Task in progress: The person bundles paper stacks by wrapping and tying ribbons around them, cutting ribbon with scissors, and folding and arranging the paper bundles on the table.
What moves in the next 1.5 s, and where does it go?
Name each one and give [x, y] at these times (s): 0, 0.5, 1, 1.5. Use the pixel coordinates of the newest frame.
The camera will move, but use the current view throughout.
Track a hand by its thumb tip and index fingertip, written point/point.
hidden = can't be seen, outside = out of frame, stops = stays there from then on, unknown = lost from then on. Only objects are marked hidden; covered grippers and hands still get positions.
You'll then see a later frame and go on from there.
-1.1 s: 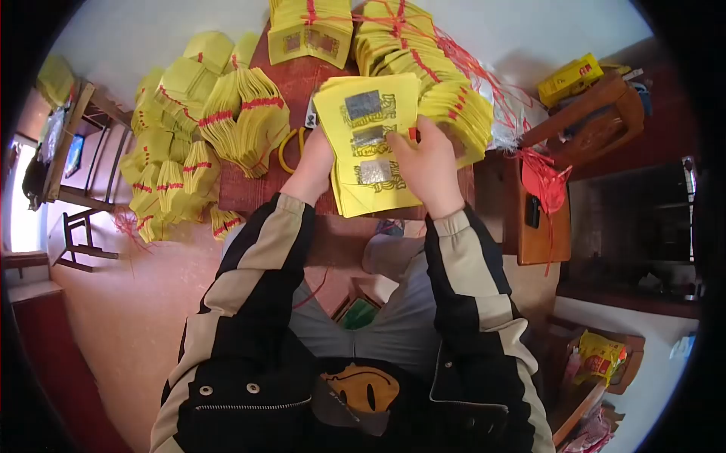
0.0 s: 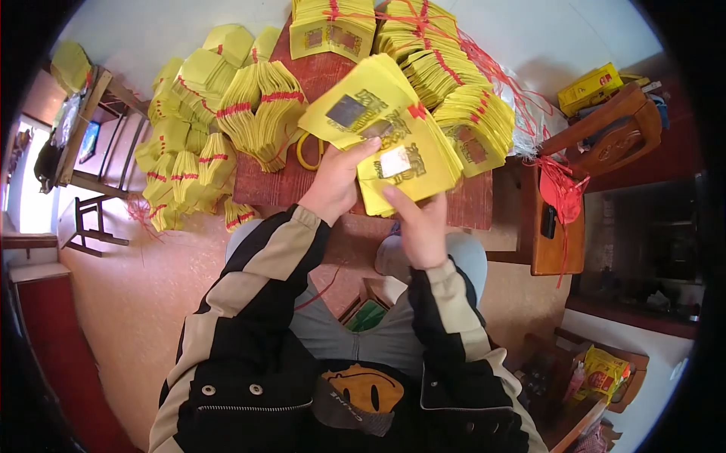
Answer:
stack of yellow printed paper with foil patches: [382, 134] [388, 155] [391, 146] [391, 150]
left hand: [378, 138]/[378, 118] [362, 168]/[358, 150] [381, 170]/[367, 135] [355, 148]/[372, 130]
right hand: [389, 188]/[415, 153] [399, 174]/[409, 153] [398, 169]/[403, 149] [409, 167]/[415, 137]

